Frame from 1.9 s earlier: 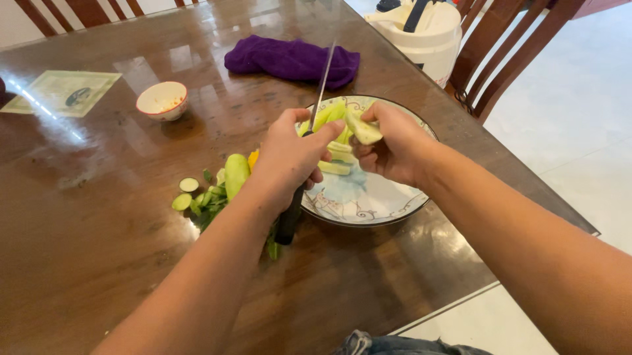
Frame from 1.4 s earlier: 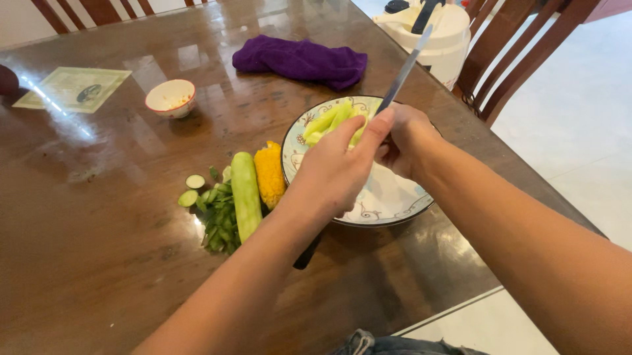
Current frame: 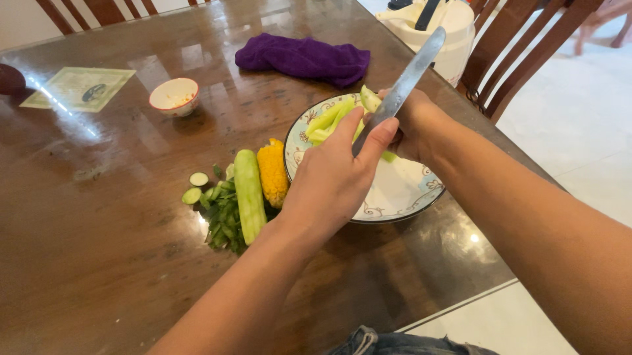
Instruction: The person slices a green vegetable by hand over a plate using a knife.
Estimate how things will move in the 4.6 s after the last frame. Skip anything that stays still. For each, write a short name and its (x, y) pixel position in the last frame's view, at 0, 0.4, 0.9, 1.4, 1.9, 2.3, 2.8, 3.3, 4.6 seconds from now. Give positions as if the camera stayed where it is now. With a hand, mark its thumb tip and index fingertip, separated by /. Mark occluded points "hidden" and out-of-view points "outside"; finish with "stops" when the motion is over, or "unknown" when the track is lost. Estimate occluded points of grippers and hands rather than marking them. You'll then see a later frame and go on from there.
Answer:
black-handled knife: (369, 130) (371, 127) (369, 128) (364, 124) (351, 131) (348, 132) (342, 131) (339, 131) (384, 111)
peeled cucumber wedge: (375, 105) (372, 104) (371, 103) (369, 106) (362, 117) (362, 114) (360, 122) (390, 110) (382, 92)
left hand: (390, 125)/(360, 111) (401, 125)/(352, 102) (362, 164)/(345, 102) (355, 159)/(342, 98) (348, 158)/(330, 101) (346, 160)/(331, 102) (345, 153)/(328, 100) (360, 135)/(347, 140) (395, 99)/(370, 96)
right hand: (386, 90)/(374, 103) (385, 91)/(374, 106) (381, 94)/(382, 105) (373, 100)/(378, 108) (362, 114)/(361, 116) (364, 110)/(361, 111) (360, 110)/(354, 122) (396, 95)/(391, 111) (394, 79)/(385, 92)

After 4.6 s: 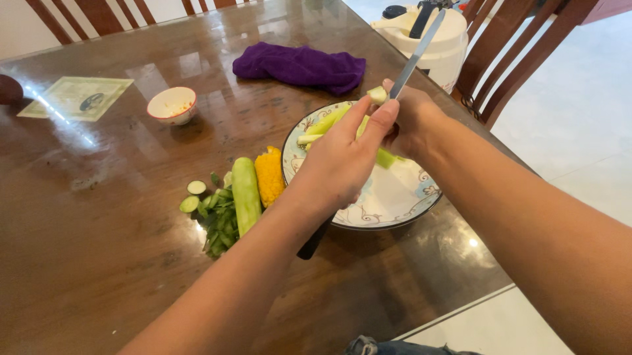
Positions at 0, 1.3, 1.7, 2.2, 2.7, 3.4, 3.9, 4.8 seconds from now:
black-handled knife: (381, 116) (383, 114) (381, 112) (379, 115) (372, 122) (363, 126) (360, 127) (351, 132)
peeled cucumber wedge: (379, 98) (379, 96) (379, 96) (375, 98) (374, 100) (369, 107) (367, 110) (360, 118)
left hand: (391, 105)/(367, 102) (390, 108)/(367, 96) (395, 105)/(365, 96) (397, 104)/(362, 96) (372, 159)/(357, 91) (362, 154)/(353, 91) (361, 153)/(354, 99) (357, 153)/(344, 102)
right hand: (391, 85)/(382, 97) (387, 81)/(374, 95) (385, 84)/(378, 94) (383, 89)/(378, 96) (378, 89)/(380, 102) (377, 107)/(374, 111) (370, 113)/(375, 119) (368, 119)/(364, 125)

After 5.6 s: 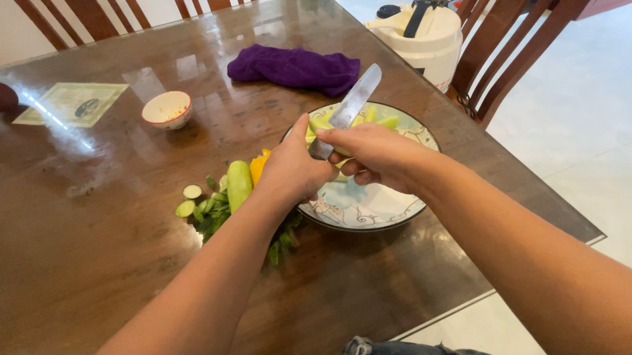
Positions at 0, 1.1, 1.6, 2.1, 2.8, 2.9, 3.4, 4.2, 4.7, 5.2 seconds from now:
black-handled knife: (321, 148) (319, 153) (317, 154) (299, 148) (284, 150) (284, 147) (255, 119) (232, 172) (209, 176) (251, 150)
peeled cucumber wedge: (326, 128) (325, 137) (326, 137) (331, 127) (346, 115) (333, 121) stops
peeled cucumber: (240, 193) (240, 193) (240, 193) (240, 193) (240, 193) (240, 193) (240, 193) (240, 193) (232, 201) (281, 162)
left hand: (328, 172)/(300, 114) (322, 177)/(304, 128) (321, 175)/(312, 130) (303, 169)/(277, 130) (305, 161)/(289, 154) (306, 156)/(288, 150) (262, 105)/(273, 130) (271, 203)/(226, 180) (246, 186)/(203, 174) (287, 154)/(262, 143)
right hand: (320, 131)/(331, 156) (322, 139)/(333, 155) (324, 141)/(334, 158) (337, 133)/(342, 147) (344, 124)/(340, 130) (328, 132)/(339, 116) (333, 131)/(330, 129) (308, 158)/(304, 162) (308, 157)/(305, 162) (297, 134)/(288, 149)

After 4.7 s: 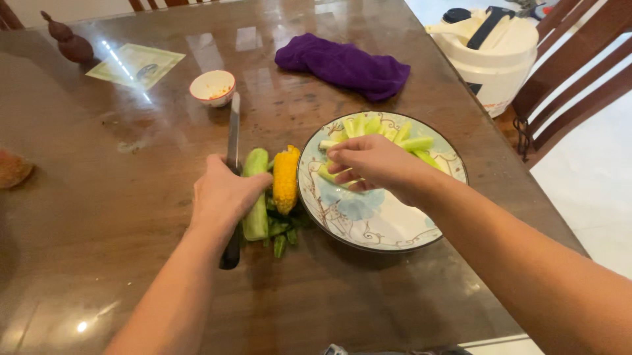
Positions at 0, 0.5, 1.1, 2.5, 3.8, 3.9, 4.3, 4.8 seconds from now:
black-handled knife: (232, 166) (275, 144) (287, 146) (299, 141) (280, 162) (276, 157) (274, 137) (300, 161)
peeled cucumber: (255, 195) (309, 161) (333, 155) (356, 139) (345, 134) (345, 137) (350, 155) (374, 182)
left hand: (267, 179)/(226, 163) (312, 151)/(287, 137) (315, 145)/(307, 138) (322, 127)/(322, 148) (309, 137)/(308, 161) (310, 141)/(311, 157) (314, 132)/(302, 141) (342, 171)/(306, 153)
right hand: (332, 154)/(328, 159) (323, 131)/(312, 146) (347, 127)/(332, 140) (366, 108)/(349, 137) (346, 135)/(337, 138) (347, 141)/(342, 140) (374, 148)/(367, 149) (376, 205)/(374, 183)

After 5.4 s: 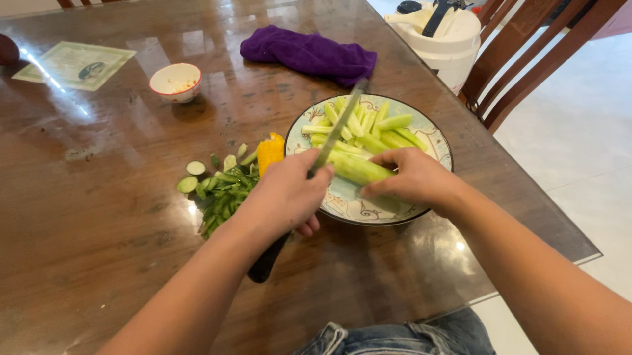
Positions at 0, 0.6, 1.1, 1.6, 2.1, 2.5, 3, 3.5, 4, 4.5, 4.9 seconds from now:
black-handled knife: (314, 170) (320, 196) (335, 211) (332, 226) (330, 235) (332, 246) (332, 249) (322, 262) (313, 267) (281, 195) (275, 186)
peeled cucumber: (365, 175) (360, 178) (362, 175) (354, 185) (355, 189) (354, 187) (357, 186) (358, 182) (389, 179) stops
peeled cucumber half: hidden hidden hidden hidden hidden hidden hidden hidden (332, 179) (322, 180) (316, 169)
left hand: (334, 167)/(329, 164) (333, 190)/(328, 186) (340, 212)/(333, 196) (334, 227)/(328, 215) (329, 238)/(327, 223) (331, 257)/(331, 246) (337, 257)/(326, 256) (330, 272)/(314, 290) (316, 279)/(303, 298) (306, 200)/(296, 194) (308, 176)/(299, 190)
right hand: (363, 194)/(373, 169) (357, 200)/(371, 171) (381, 179)/(376, 170) (362, 214)/(373, 183) (364, 217)/(375, 191) (363, 216)/(375, 187) (366, 212)/(376, 192) (367, 198)/(374, 188) (375, 178)/(377, 176) (336, 200)/(348, 170) (328, 189)/(341, 172)

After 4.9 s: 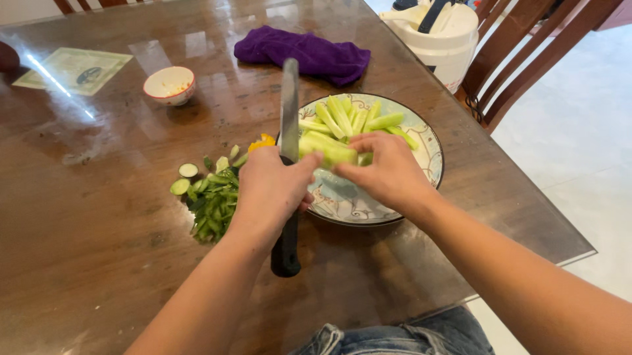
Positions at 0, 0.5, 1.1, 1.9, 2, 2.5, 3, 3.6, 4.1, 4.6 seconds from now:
black-handled knife: (287, 161) (240, 126) (244, 144) (344, 138) (347, 138) (339, 134) (336, 135) (338, 137) (343, 142) (341, 137)
peeled cucumber: (404, 168) (406, 168) (406, 168) (406, 168) (406, 168) (396, 163) (391, 151) (393, 128) (387, 135) (395, 137)
peeled cucumber half: (328, 150) (271, 121) (265, 150) stops
left hand: (319, 153)/(310, 167) (276, 114)/(273, 125) (273, 150)/(249, 149) (353, 130)/(353, 142) (356, 131)/(355, 141) (347, 126)/(348, 135) (356, 127)/(349, 145) (341, 100)/(350, 140) (341, 99)/(353, 141) (360, 129)/(359, 141)
right hand: (338, 170)/(352, 157) (282, 158)/(292, 130) (377, 140)/(388, 124) (397, 143)/(409, 145) (394, 139)/(406, 143) (378, 183)/(398, 151) (382, 145)/(387, 144) (395, 106)/(383, 128) (391, 113)/(378, 134) (388, 132)/(394, 120)

